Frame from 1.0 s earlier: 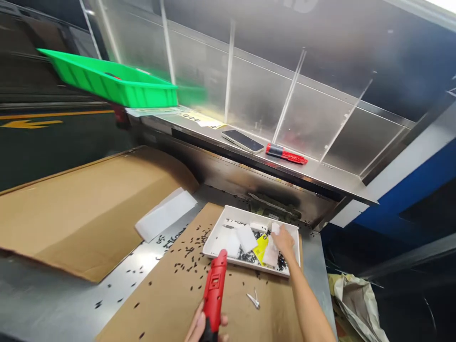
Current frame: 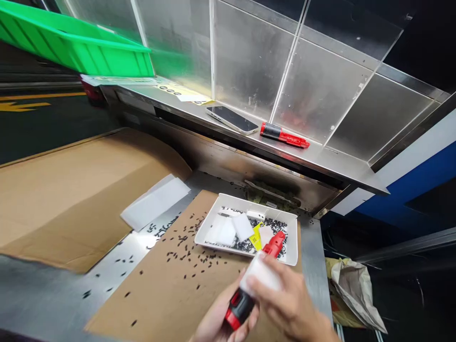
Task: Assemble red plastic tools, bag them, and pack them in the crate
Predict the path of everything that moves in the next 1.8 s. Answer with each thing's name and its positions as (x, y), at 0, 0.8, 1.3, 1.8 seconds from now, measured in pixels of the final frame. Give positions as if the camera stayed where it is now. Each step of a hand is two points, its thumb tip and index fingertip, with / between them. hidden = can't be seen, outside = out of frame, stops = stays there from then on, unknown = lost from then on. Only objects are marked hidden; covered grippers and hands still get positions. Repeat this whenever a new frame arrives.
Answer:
white wiping pad: (260, 276) (290, 238) (294, 239) (294, 246)
left hand: (253, 266)/(258, 296) (244, 285)/(234, 318) (242, 289)/(231, 329) (265, 308)/(258, 269)
right hand: (275, 277)/(259, 261) (277, 271)/(263, 254) (278, 271)/(265, 255) (282, 279)/(269, 260)

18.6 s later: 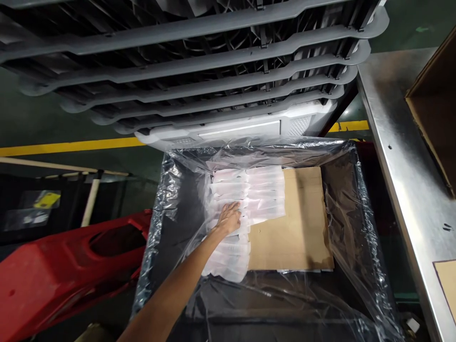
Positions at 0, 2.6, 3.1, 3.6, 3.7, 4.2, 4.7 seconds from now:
tool in white bag: (227, 269) (242, 302) (267, 288) (268, 286) (268, 285) (268, 284) (270, 282)
left hand: (243, 220)/(243, 213) (234, 291)/(241, 282) (229, 265)/(228, 256) (220, 262)/(219, 255) (222, 261)/(220, 255) (225, 261)/(227, 247) (230, 268)/(240, 254)

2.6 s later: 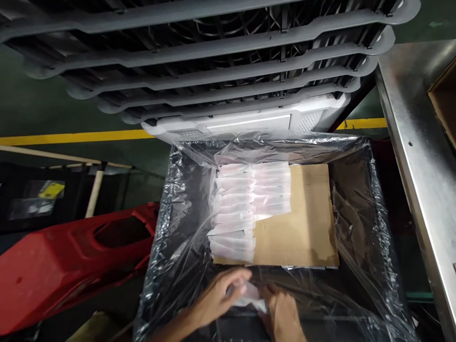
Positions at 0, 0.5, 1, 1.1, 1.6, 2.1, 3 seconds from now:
tool in white bag: (249, 295) (274, 282) (275, 281) (275, 280) stops
left hand: (240, 284)/(247, 276) (233, 259)/(232, 250) (224, 256)/(224, 249) (226, 255)/(225, 249) (230, 255)/(231, 241) (235, 262)/(244, 249) (246, 224)/(247, 213)
right hand: (267, 313)/(258, 287) (294, 303)/(286, 284) (294, 299)/(286, 281) stops

